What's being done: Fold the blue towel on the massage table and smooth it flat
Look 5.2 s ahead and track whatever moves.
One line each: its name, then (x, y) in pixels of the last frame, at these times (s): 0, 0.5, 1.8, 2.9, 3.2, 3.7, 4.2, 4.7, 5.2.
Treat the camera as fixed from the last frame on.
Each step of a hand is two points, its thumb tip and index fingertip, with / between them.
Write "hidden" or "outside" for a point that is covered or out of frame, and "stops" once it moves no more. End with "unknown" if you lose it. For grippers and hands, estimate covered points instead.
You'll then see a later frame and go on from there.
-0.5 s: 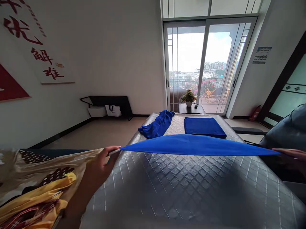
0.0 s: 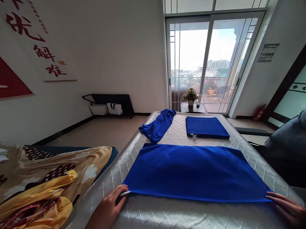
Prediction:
blue towel: (194, 169) (192, 175) stops
left hand: (126, 195)/(129, 192) (122, 176)/(127, 171) (154, 152)/(153, 145) (150, 151)/(150, 145) (150, 151)/(150, 145) (150, 151)/(150, 144) (152, 153)/(151, 146) (145, 181)/(145, 167) (144, 181)/(145, 167)

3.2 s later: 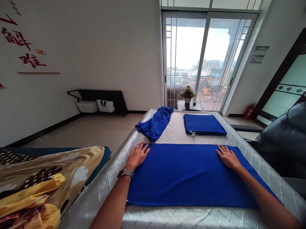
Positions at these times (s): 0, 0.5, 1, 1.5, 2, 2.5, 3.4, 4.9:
left hand: (149, 150)/(148, 143) (149, 149)/(148, 143) (152, 152)/(149, 144) (145, 181)/(144, 166) stops
right hand: (217, 152)/(218, 145) (230, 151)/(231, 146) (186, 159)/(188, 149) (174, 170)/(178, 157) (248, 180)/(249, 169) (190, 169)/(191, 157) (229, 152)/(230, 146) (217, 151)/(218, 144)

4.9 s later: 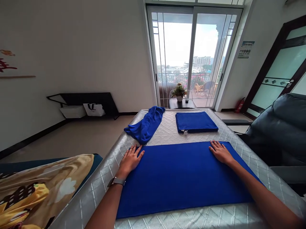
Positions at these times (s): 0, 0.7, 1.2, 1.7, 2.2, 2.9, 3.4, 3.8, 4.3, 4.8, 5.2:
right hand: (209, 148)/(210, 141) (222, 146)/(223, 140) (170, 155)/(173, 146) (224, 148)/(225, 142) (204, 150)/(205, 143) (239, 175)/(242, 164) (197, 163)/(197, 152) (190, 152)/(191, 144) (222, 147)/(222, 141) (223, 148)/(223, 142) (203, 145)/(203, 139)

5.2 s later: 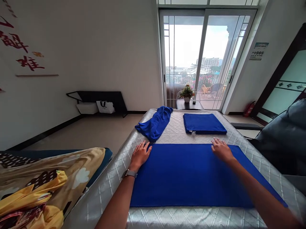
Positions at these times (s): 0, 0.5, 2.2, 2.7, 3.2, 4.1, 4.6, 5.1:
blue towel: (195, 172) (195, 172) (195, 172) (195, 172) (196, 169) (200, 168) (181, 175) (167, 174)
right hand: (212, 146)/(211, 141) (203, 152)/(202, 144) (229, 149)/(230, 143) (231, 147)/(228, 143) (235, 146)/(234, 145) (223, 132)/(224, 133) (167, 131)/(165, 130) (147, 146)/(145, 146)

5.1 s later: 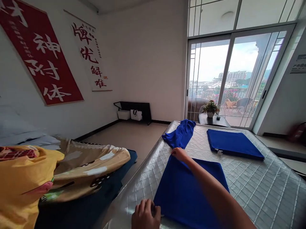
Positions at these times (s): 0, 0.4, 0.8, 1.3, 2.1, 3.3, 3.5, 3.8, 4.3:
blue towel: (191, 190) (192, 190) (195, 187) (208, 174) outside (220, 188) (221, 185) (234, 190) (256, 214)
left hand: (156, 205)/(156, 209) (156, 206)/(156, 209) (153, 192)/(152, 195) (176, 158)/(171, 150) outside (185, 203)/(182, 199) (186, 198)/(183, 195) (187, 187)/(184, 182) (200, 144)/(195, 142)
right hand: (174, 155)/(171, 155) (173, 156)/(171, 156) (189, 141)/(187, 141) (251, 139)/(246, 138) outside outside outside outside/(293, 220) outside/(299, 167)

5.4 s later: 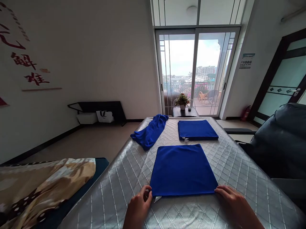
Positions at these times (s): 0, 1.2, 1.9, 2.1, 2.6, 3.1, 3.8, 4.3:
left hand: (150, 192)/(152, 192) (203, 187)/(202, 174) (172, 189)/(168, 174) (161, 189)/(156, 175) (163, 190)/(156, 176) (164, 190)/(157, 175) (201, 173)/(198, 160) (169, 173)/(162, 162)
right hand: (220, 194)/(214, 193) (205, 190)/(206, 178) (206, 191)/(206, 178) (203, 191)/(207, 178) (208, 189)/(209, 179) (198, 170)/(201, 161) (200, 170)/(200, 161) (200, 171)/(201, 161)

